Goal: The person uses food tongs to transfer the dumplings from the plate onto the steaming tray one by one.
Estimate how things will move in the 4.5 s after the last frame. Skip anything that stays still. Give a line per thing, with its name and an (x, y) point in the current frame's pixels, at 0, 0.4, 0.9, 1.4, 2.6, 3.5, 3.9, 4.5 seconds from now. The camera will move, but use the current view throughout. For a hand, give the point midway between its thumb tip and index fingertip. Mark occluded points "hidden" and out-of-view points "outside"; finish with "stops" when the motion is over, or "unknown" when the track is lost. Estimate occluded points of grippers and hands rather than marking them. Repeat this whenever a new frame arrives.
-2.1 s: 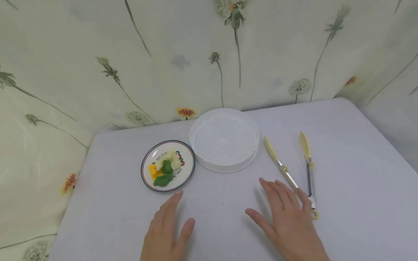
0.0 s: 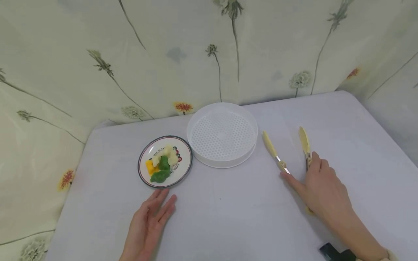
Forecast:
metal tongs with yellow tips: (296, 162) (295, 162) (299, 159) (304, 155) (249, 166) (208, 184) (197, 186) (188, 184)
right hand: (303, 166) (303, 163) (307, 163) (310, 162) (257, 169) (218, 186) (207, 188) (200, 185)

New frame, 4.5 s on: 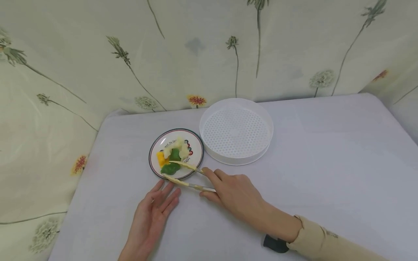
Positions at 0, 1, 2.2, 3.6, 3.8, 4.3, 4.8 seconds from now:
metal tongs with yellow tips: (200, 180) (212, 171) (237, 153) (217, 159) (215, 160) (209, 160) (208, 162)
green dumpling: (170, 169) (179, 156) (211, 136) stops
right hand: (211, 181) (223, 174) (247, 157) (227, 163) (225, 164) (221, 164) (221, 165)

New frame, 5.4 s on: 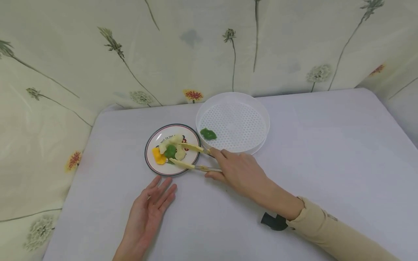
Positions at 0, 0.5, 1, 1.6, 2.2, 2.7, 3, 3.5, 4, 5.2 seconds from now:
metal tongs with yellow tips: (205, 160) (207, 160) (212, 155) (229, 138) (237, 131) (238, 132) (234, 135) (225, 143) (207, 158) (197, 163)
white dumpling: (180, 153) (181, 153) (184, 147) (200, 125) (211, 119) (209, 126) stops
green dumpling: (170, 152) (170, 152) (170, 152) (170, 152) (170, 152) (170, 152) (170, 152) (170, 152) (170, 152) (179, 153)
right hand: (218, 164) (219, 164) (223, 159) (239, 144) (246, 137) (246, 139) (243, 140) (235, 148) (218, 163) (210, 166)

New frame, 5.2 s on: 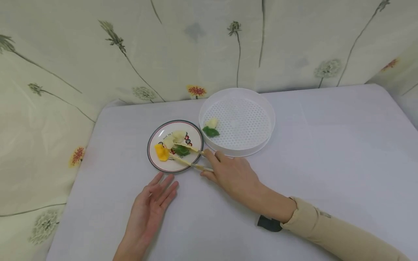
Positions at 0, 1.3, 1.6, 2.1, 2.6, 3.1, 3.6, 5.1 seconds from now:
metal tongs with yellow tips: (199, 160) (207, 153) (212, 149) (235, 138) (245, 137) (246, 137) (245, 136) (198, 152)
green dumpling: (182, 150) (184, 144) (189, 138) (212, 124) (225, 123) (221, 132) stops
right hand: (213, 163) (219, 158) (224, 154) (245, 143) (256, 143) (256, 142) (255, 142) (212, 156)

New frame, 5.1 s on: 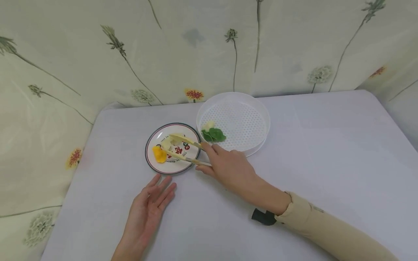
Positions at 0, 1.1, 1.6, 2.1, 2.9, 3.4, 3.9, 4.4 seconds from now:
metal tongs with yellow tips: (196, 153) (190, 152) (192, 152) (196, 149) (219, 132) (232, 127) (233, 128) (229, 129)
white dumpling: (167, 144) (167, 144) (168, 144) (172, 138) (192, 119) (205, 113) (205, 118) (205, 118)
right hand: (209, 157) (204, 157) (204, 158) (210, 153) (230, 138) (242, 133) stops

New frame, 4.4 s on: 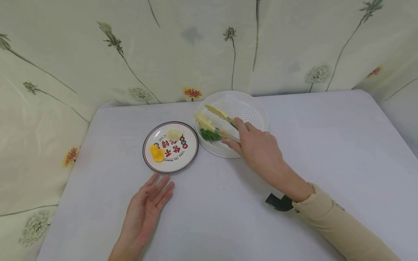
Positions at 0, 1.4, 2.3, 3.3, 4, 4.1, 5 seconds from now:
metal tongs with yellow tips: (227, 128) (203, 140) (196, 143) (195, 144) (204, 137) (207, 134) (236, 124)
white dumpling: (173, 135) (173, 135) (173, 135) (173, 136) (179, 125) (183, 121) (212, 111)
right hand: (237, 133) (213, 146) (208, 148) (208, 149) (216, 142) (219, 140) (245, 131)

